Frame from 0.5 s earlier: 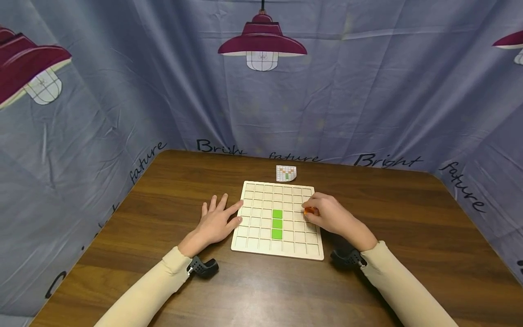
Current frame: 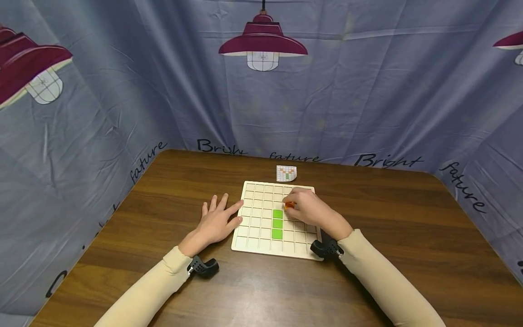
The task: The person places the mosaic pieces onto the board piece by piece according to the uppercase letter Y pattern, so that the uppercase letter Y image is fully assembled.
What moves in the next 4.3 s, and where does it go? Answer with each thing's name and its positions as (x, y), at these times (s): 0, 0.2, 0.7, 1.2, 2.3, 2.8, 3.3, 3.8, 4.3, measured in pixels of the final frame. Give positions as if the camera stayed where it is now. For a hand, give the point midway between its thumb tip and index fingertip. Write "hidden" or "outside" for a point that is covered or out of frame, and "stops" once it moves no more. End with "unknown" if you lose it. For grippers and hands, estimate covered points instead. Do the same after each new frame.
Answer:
orange square mosaic tile: (289, 204) (283, 204) (274, 203) (269, 202) stops
right hand: (290, 208) (285, 208) (276, 207) (271, 206) (272, 207) (271, 207) (283, 199) (312, 201) (322, 204)

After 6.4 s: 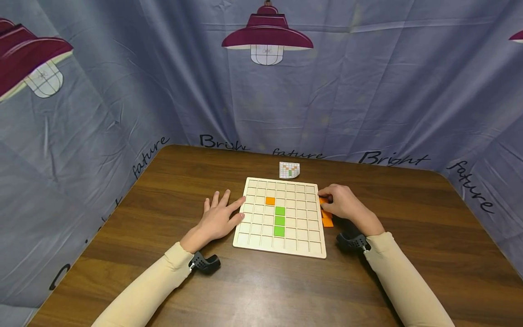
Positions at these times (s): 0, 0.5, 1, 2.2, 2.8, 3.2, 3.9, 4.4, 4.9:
orange square mosaic tile: (324, 200) (324, 200) (325, 199) (315, 199) (297, 195) (288, 194) (270, 190) (265, 189) (261, 189)
right hand: (326, 200) (326, 201) (327, 200) (317, 199) (299, 197) (289, 198) (272, 195) (270, 195) (266, 195)

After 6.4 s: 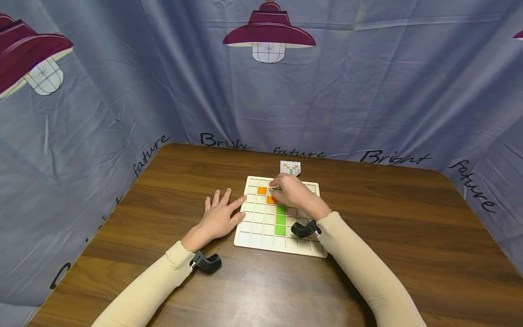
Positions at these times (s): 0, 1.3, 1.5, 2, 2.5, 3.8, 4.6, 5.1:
orange square mosaic tile: (328, 212) (328, 212) (328, 212) (326, 212) (326, 212) (327, 210) (328, 208) (317, 203)
right hand: (276, 189) (329, 204) (331, 207) (330, 209) (331, 209) (329, 210) (330, 207) (318, 204)

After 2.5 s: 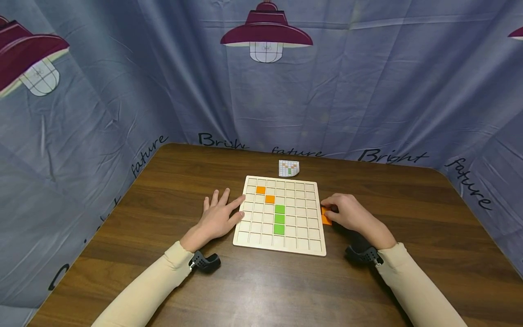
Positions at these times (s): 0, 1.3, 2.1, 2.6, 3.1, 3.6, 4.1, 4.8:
orange square mosaic tile: (324, 212) (325, 210) (326, 208) (315, 203) (301, 199) (292, 197) stops
right hand: (329, 209) (327, 209) (328, 207) (316, 204) (302, 201) (294, 200) stops

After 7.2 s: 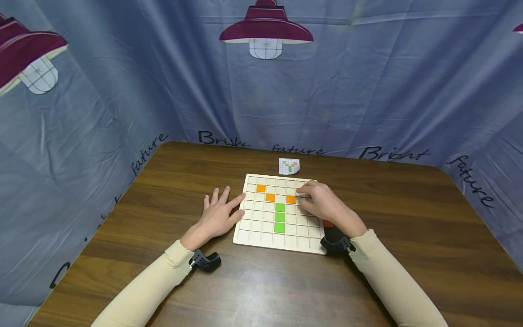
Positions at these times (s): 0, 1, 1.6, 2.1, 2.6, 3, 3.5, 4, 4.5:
right hand: (302, 197) (330, 214) (328, 219) stops

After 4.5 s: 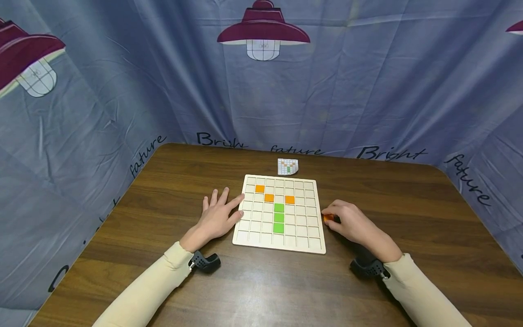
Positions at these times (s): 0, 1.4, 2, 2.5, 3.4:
orange square mosaic tile: (328, 217) (315, 195) (303, 190) stops
right hand: (329, 219) (314, 199) (303, 194) stops

